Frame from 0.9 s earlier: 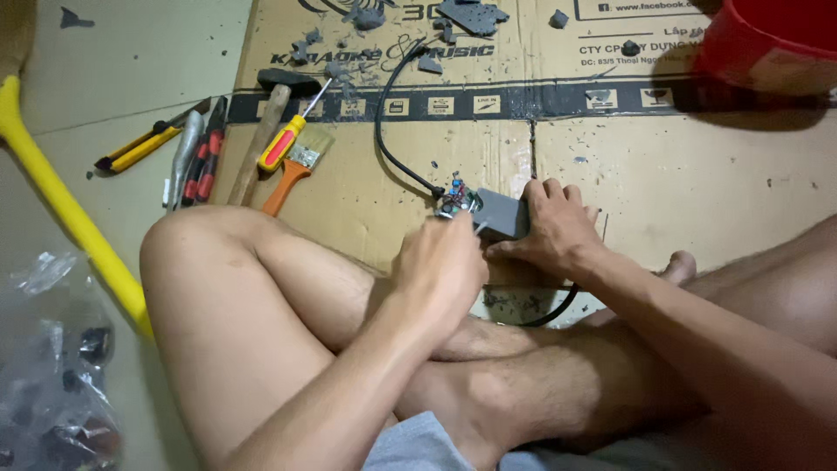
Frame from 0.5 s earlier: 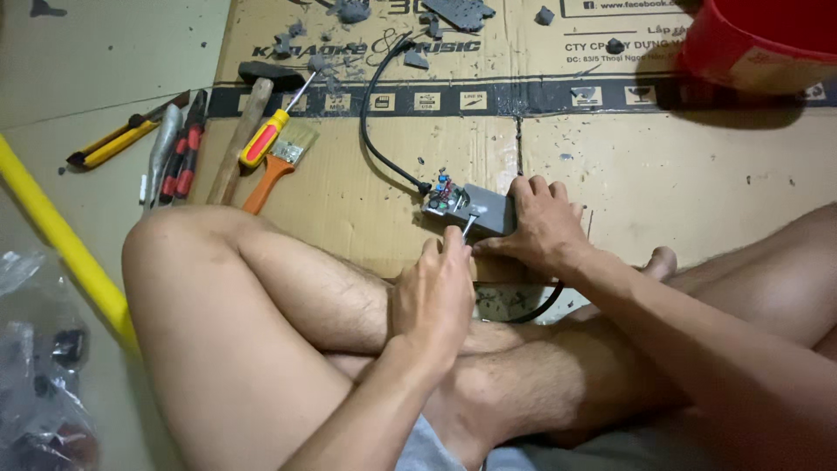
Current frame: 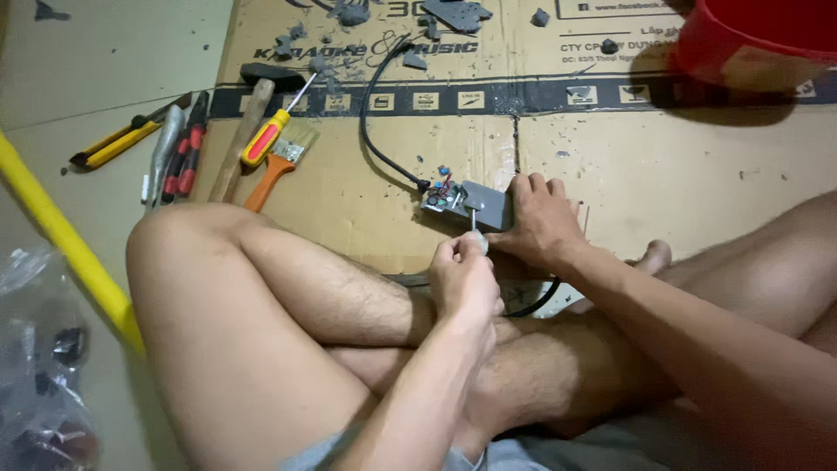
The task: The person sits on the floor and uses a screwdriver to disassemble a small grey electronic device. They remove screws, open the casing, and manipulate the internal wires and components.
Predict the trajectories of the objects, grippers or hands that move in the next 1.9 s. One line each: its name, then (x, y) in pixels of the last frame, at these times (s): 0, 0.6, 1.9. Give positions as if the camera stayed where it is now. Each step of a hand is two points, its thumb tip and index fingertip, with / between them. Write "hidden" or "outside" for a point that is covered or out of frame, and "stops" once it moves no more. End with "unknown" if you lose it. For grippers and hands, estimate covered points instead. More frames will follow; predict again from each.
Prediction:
small screwdriver with clear handle: (476, 237) (445, 236) (445, 238)
left hand: (472, 240)/(479, 240) (435, 231)/(444, 242) (435, 230)/(443, 242)
right hand: (481, 242)/(516, 198) (463, 211)/(489, 187) (510, 158)/(517, 166)

